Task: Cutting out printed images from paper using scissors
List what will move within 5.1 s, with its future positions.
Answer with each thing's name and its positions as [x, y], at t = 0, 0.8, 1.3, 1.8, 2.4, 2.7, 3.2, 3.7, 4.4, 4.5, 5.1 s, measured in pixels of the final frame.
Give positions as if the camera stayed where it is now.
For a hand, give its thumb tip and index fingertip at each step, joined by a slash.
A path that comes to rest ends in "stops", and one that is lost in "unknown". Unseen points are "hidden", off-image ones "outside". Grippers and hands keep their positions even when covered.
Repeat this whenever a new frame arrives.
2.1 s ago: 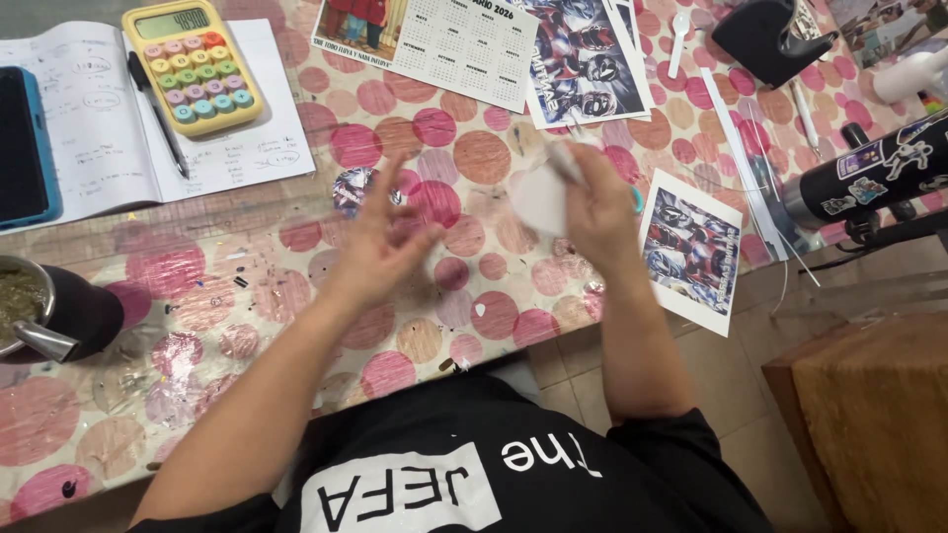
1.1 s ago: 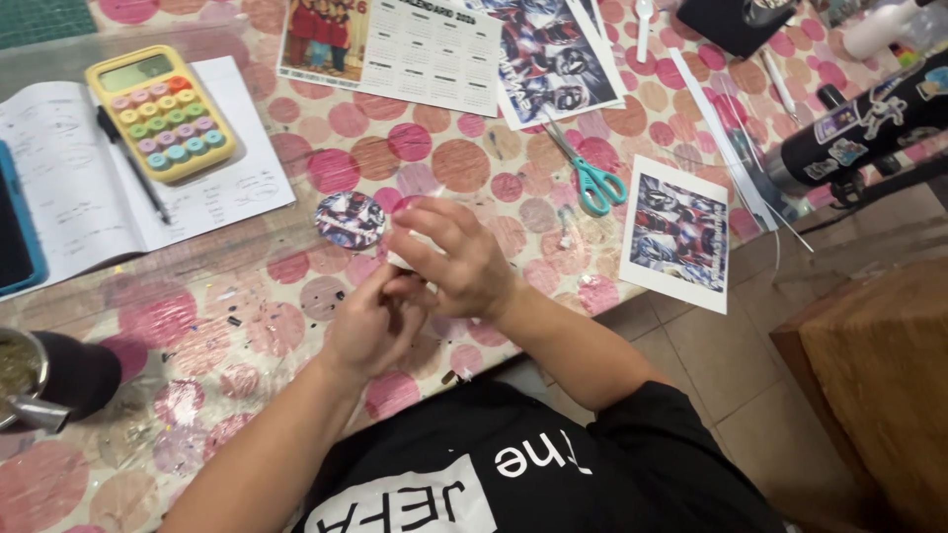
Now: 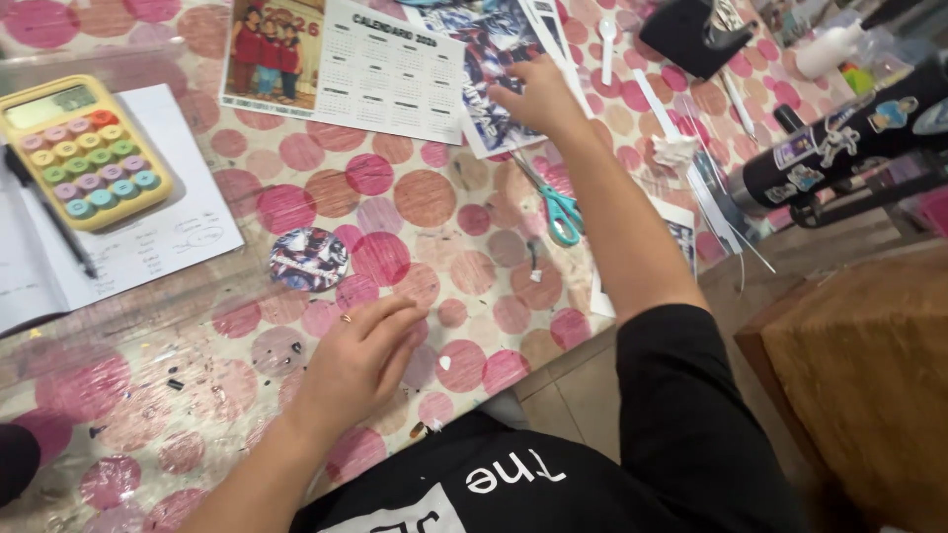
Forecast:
2026 calendar sheet with photo: [344, 67] [315, 77] [329, 75] outside [313, 22] stops
large Power Rangers print: [496, 74] [496, 74] [496, 74] [496, 74] [496, 74] [496, 74] [496, 74] [496, 74] [496, 72] [500, 64] [687, 89]
left hand: [418, 335]/[421, 312] [361, 309]/[355, 276] [366, 308]/[362, 279] [362, 310]/[361, 282] [369, 318]/[364, 286] [386, 330]/[390, 295] [393, 326]/[394, 291] [383, 323]/[384, 290] [388, 324]/[386, 291] [388, 325]/[387, 291] [392, 322]/[397, 285]
right hand: [488, 87]/[507, 72] [402, 77]/[412, 49] [436, 51]/[431, 47] outside outside [727, 48]/[737, 41] [676, 163]/[718, 126] [552, 123]/[597, 98] [554, 126]/[593, 91] [567, 94]/[582, 87] [654, 69]/[665, 49]

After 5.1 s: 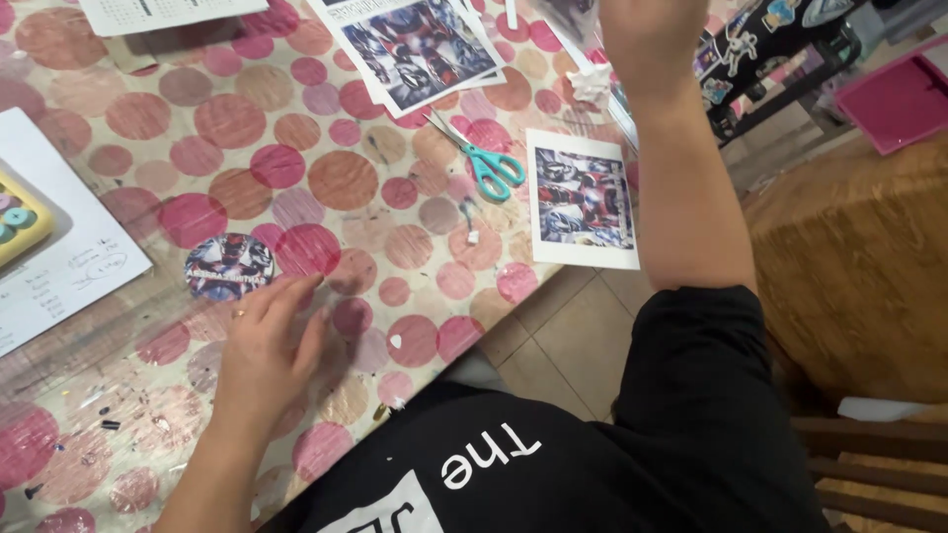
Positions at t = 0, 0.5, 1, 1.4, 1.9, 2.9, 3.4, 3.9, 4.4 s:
large Power Rangers print: [570, 22] [297, 300] [424, 103] [464, 87] [428, 122] stops
small Power Rangers print: [584, 200] [584, 200] [584, 200] [584, 200] [587, 214] [380, 304] [242, 252] [138, 244] [174, 246]
teal-handled scissors: [477, 157] [477, 157] [477, 157] [477, 157] [477, 157] [477, 157] [493, 182] [471, 304] [435, 302]
left hand: [326, 317]/[322, 280] [323, 377]/[319, 339] [343, 345]/[330, 284] [345, 342]/[344, 296] [375, 363]/[379, 322] [335, 360]/[345, 338] [258, 331]/[226, 299] [194, 341]/[125, 306] [191, 360]/[135, 314]
right hand: [538, 7]/outside [496, 125]/[506, 95] [543, 33]/[552, 26] [568, 64]/[581, 67] [614, 265]/[633, 267] [522, 182]/[518, 184] [499, 208]/[507, 198] [473, 379]/[449, 345] [419, 374]/[415, 359]

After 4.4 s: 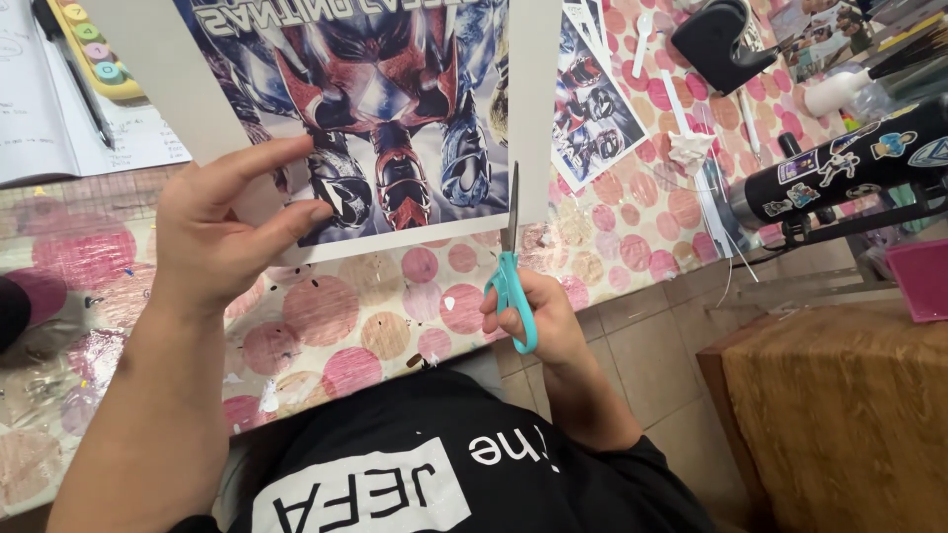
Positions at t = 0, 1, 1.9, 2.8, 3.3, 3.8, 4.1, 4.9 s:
small Power Rangers print: [370, 104] [357, 106] [374, 130] [403, 163] [417, 172] [431, 193] [440, 203] [459, 219]
teal-handled scissors: [510, 269] [509, 266] [515, 265] [524, 267] [527, 260] [539, 254] [542, 259] [557, 251]
left hand: [326, 213]/[304, 152] [324, 218]/[298, 152] [338, 232]/[318, 169] [349, 247]/[342, 186] [360, 260]/[361, 196] [373, 266]/[378, 206] [380, 268]/[385, 212] [403, 279]/[412, 227]
right hand: [500, 314]/[486, 307] [493, 315]/[492, 310] [490, 306]/[498, 319] [493, 293]/[495, 300] [491, 299]/[496, 299] [492, 286]/[494, 271] [493, 293]/[502, 270] [505, 287]/[519, 265]

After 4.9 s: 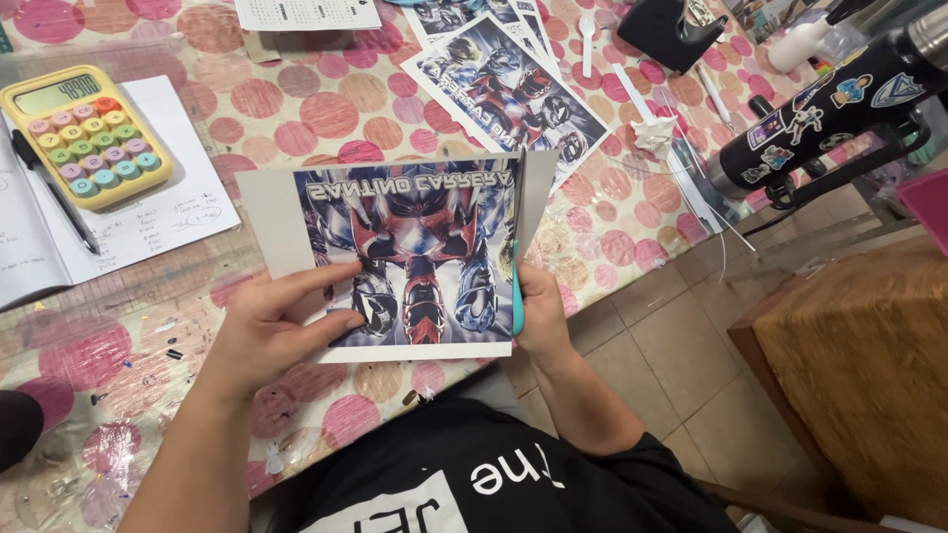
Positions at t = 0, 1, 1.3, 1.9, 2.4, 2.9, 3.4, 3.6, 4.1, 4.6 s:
small Power Rangers print: [403, 255] [423, 282] [425, 168] [383, 227] [377, 224] [283, 172] [299, 186] [297, 184] [292, 185] [289, 185]
teal-handled scissors: [517, 264] [552, 187] [604, 205] [522, 240] [508, 247] [457, 307] [465, 300] stops
left hand: [364, 320]/[360, 270] [355, 331]/[363, 248] [371, 336]/[276, 232] [371, 286]/[374, 250] [357, 284]/[360, 245] [299, 261]/[254, 203] [313, 276]/[273, 217] [313, 277]/[272, 218] [308, 277]/[265, 220] [307, 280]/[263, 222]
right hand: [473, 308]/[485, 284] [495, 229]/[503, 185] [542, 204]/[571, 183] [463, 265]/[504, 233] [455, 277]/[489, 237] [449, 351]/[442, 352] [453, 347]/[449, 350] [452, 347]/[448, 351] [449, 348]/[450, 354] [445, 346]/[452, 355]

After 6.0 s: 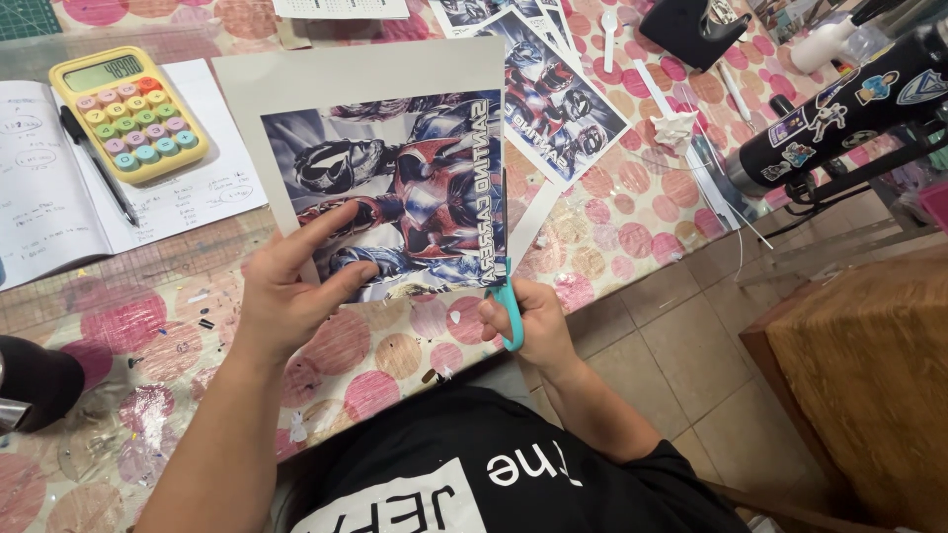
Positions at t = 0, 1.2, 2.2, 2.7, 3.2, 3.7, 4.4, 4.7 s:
small Power Rangers print: [381, 185] [414, 219] [434, 232] [459, 237] [463, 230] [468, 221] [322, 140] [313, 150]
teal-handled scissors: [507, 281] [529, 270] [539, 271] [554, 258] [547, 216] [614, 184] [543, 253] [483, 294]
left hand: [371, 268]/[347, 211] [386, 292]/[374, 243] [401, 303]/[396, 247] [421, 304]/[421, 249] [434, 289]/[432, 233] [392, 310]/[364, 192] [357, 246]/[337, 196] [325, 229]/[310, 181]
right hand: [477, 302]/[483, 315] [480, 292]/[489, 280] [488, 288]/[496, 267] [507, 271]/[514, 257] [513, 245]/[513, 250] [547, 204]/[582, 171] [509, 285]/[505, 263] [473, 340]/[469, 334]

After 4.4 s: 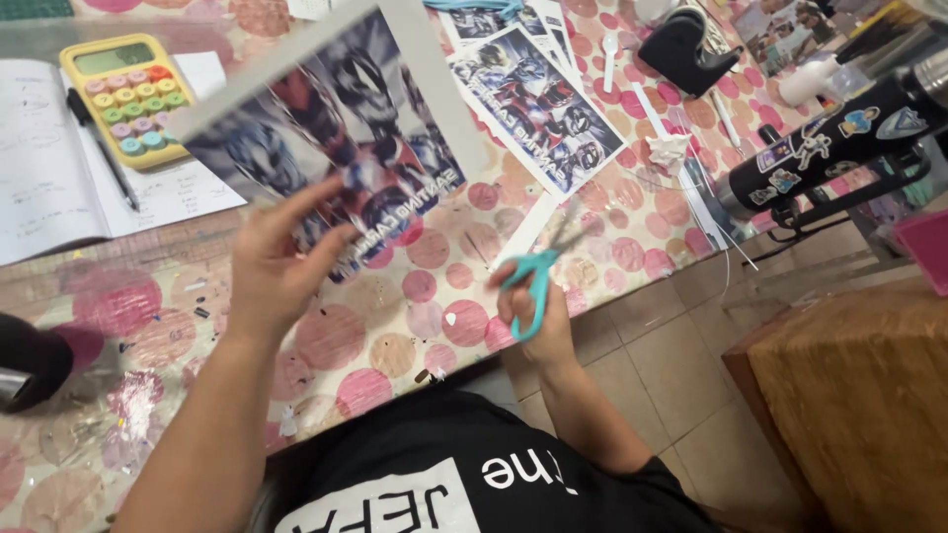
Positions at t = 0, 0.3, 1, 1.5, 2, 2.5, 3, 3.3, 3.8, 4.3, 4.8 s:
small Power Rangers print: [338, 141] [329, 149] [353, 168] [355, 166] [355, 167] [372, 178] [385, 195] [387, 196] [409, 214] [434, 235] [440, 241]
teal-handled scissors: [542, 264] [481, 300] [482, 291] [482, 291] [481, 291] [486, 289] [492, 287] [494, 283] [505, 278] [520, 270] [523, 271]
left hand: [364, 245]/[348, 196] [334, 227]/[324, 179] [355, 257]/[339, 194] [354, 257]/[337, 194] [353, 258]/[336, 196] [366, 266]/[352, 203] [369, 278]/[361, 219] [380, 284]/[373, 226] [390, 293]/[386, 234] [402, 302]/[404, 245] [407, 307]/[412, 249]
right hand: [508, 293]/[505, 272] [470, 345]/[465, 340] [464, 336]/[466, 337] [464, 336]/[468, 340] [462, 333]/[469, 341] [462, 326]/[472, 341] [463, 321]/[472, 335] [466, 318]/[477, 336] [472, 314]/[482, 319] [473, 304]/[486, 299] [479, 308]/[489, 298]

